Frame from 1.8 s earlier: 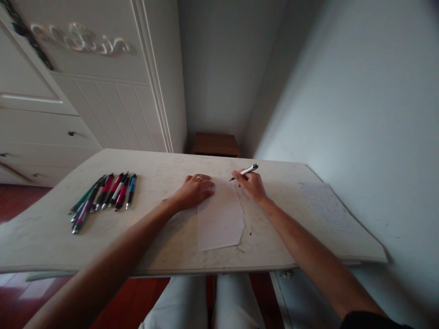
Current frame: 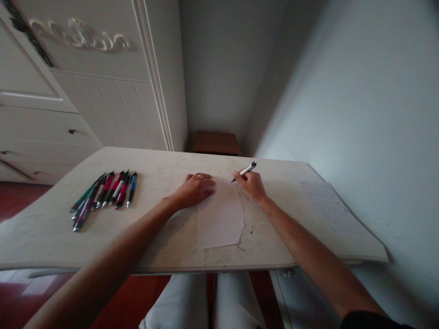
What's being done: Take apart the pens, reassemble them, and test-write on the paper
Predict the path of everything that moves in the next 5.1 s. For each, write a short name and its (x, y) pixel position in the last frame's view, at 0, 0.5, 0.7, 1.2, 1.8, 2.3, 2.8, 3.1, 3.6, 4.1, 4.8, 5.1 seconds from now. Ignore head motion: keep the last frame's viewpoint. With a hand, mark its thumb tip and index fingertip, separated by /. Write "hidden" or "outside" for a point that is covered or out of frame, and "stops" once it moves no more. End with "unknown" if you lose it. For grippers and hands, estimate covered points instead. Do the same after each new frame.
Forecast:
white pen with black grip: (244, 172) (246, 171) (245, 171) (247, 170) (245, 171) (247, 171) (246, 170) (246, 171) (249, 169) (231, 182) (226, 183) (225, 183)
torn sheet of lined paper: (219, 213) (219, 213) (219, 213) (219, 213) (219, 213) (219, 213) (219, 213) (219, 213) (219, 213) (221, 215) (230, 217) (230, 217)
left hand: (214, 190)/(216, 186) (213, 190)/(216, 185) (213, 190)/(215, 185) (213, 190)/(216, 186) (214, 190)/(216, 186) (214, 190)/(215, 186) (213, 190)/(216, 186) (213, 189)/(216, 186) (215, 189)/(216, 186) (200, 186)/(208, 180) (206, 185)/(211, 184) (208, 184)/(212, 185)
right hand: (234, 173)/(236, 183) (236, 171)/(238, 181) (236, 172)/(237, 181) (237, 171)/(239, 181) (236, 172)/(238, 183) (236, 171)/(240, 182) (236, 172)/(239, 182) (236, 172)/(238, 180) (238, 168)/(237, 175) (218, 185)/(216, 187) (213, 186)/(211, 187) (211, 187)/(210, 191)

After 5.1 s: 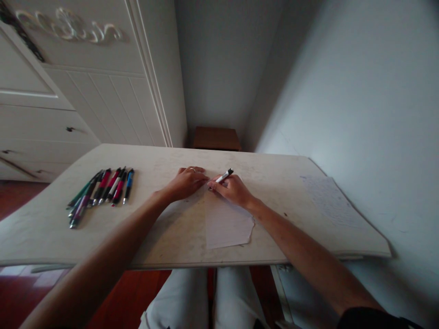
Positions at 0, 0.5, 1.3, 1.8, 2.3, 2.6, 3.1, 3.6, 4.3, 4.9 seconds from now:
white pen with black grip: (222, 178) (225, 175) (226, 177) (226, 178) (230, 175) (230, 176) (235, 172) (232, 175) stops
right hand: (208, 183)/(208, 187) (212, 178)/(215, 186) (214, 180)/(215, 187) (214, 181)/(214, 187) (219, 177)/(218, 183) (218, 178)/(219, 187) (224, 175)/(223, 182) (222, 178)/(223, 186) (223, 177)/(223, 184) (225, 180)/(226, 188)

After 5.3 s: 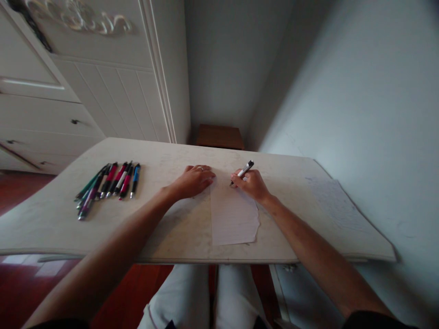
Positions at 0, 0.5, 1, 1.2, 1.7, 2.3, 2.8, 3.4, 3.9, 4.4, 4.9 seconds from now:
torn sheet of lined paper: (234, 210) (234, 210) (234, 210) (234, 210) (234, 210) (234, 210) (236, 208) (230, 206) (220, 208) stops
left hand: (212, 179)/(216, 178) (212, 180)/(215, 178) (211, 180)/(215, 178) (212, 180)/(216, 178) (212, 180)/(216, 178) (212, 180)/(215, 178) (214, 181)/(214, 179) (204, 180)/(212, 173) (207, 174)/(212, 171) (204, 170)/(210, 169) (208, 175)/(214, 174)
right hand: (232, 175)/(235, 185) (233, 174)/(234, 183) (233, 175)/(235, 184) (233, 177)/(235, 186) (237, 175)/(238, 183) (236, 177)/(238, 185) (239, 172)/(241, 181) (234, 168)/(234, 175) (234, 167)/(232, 173) stops

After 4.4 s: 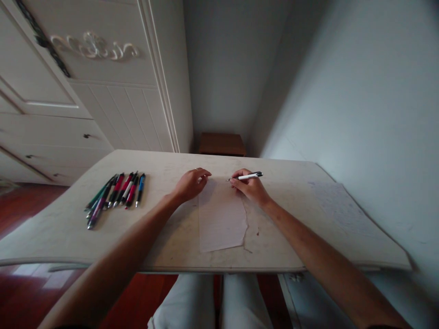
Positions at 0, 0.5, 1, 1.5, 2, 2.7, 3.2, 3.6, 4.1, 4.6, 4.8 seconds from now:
left hand: (206, 178)/(212, 177) (209, 182)/(215, 182) (211, 184)/(215, 184) stops
right hand: (230, 181)/(233, 179) (230, 182)/(231, 178) (230, 185)/(231, 187) (228, 186)/(229, 188) (228, 180)/(231, 185) (239, 172)/(245, 161) (235, 178)/(240, 157) (241, 170)/(242, 163) (238, 172)/(247, 159) (234, 177)/(242, 161) (235, 176)/(242, 161)

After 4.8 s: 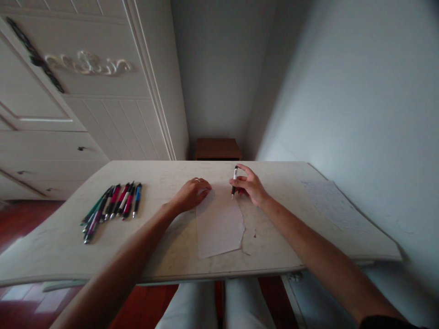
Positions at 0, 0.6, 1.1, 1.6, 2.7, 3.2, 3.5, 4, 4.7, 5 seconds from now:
white pen with black grip: (235, 180) (274, 181) (269, 184) stops
blue pen: (136, 199) (136, 199) (136, 199) (136, 199) (144, 195) (189, 174) (208, 176) (212, 180) (213, 182) (216, 179)
left hand: (208, 190)/(212, 192) (209, 190)/(213, 191) (209, 190)/(213, 191) (207, 187)/(211, 187) (141, 200)/(141, 195) (185, 176)/(175, 167) (205, 166)/(199, 159) (222, 180)/(221, 180) (219, 187)/(222, 180) (214, 181)/(214, 179)
right hand: (230, 181)/(236, 165) (266, 177)/(270, 170) (265, 180)/(268, 179) (267, 171)/(263, 173) (237, 185)/(241, 194) (235, 187)/(240, 196) (232, 188)/(235, 196) (233, 181)/(230, 184) (223, 173)/(228, 188) (232, 169)/(235, 183)

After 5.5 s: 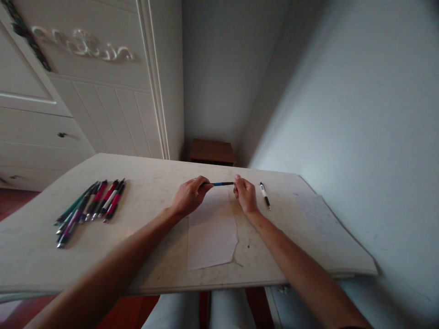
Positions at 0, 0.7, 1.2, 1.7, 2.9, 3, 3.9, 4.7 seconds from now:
blue pen: (219, 184) (217, 179) (213, 180) (214, 180) (215, 182) (214, 182) (215, 181) (205, 185)
left hand: (212, 186)/(210, 187) (207, 180)/(205, 175) (200, 170)/(196, 190) (209, 179)/(204, 181) (211, 184)/(208, 186) (208, 181)/(206, 190) (210, 181)/(205, 188) (203, 187)/(203, 185)
right hand: (238, 175)/(237, 191) (239, 175)/(235, 187) (232, 178)/(230, 183) (233, 179)/(231, 182) (232, 178)/(231, 184) (230, 179)/(230, 181) (233, 177)/(233, 184) (238, 183)/(236, 182)

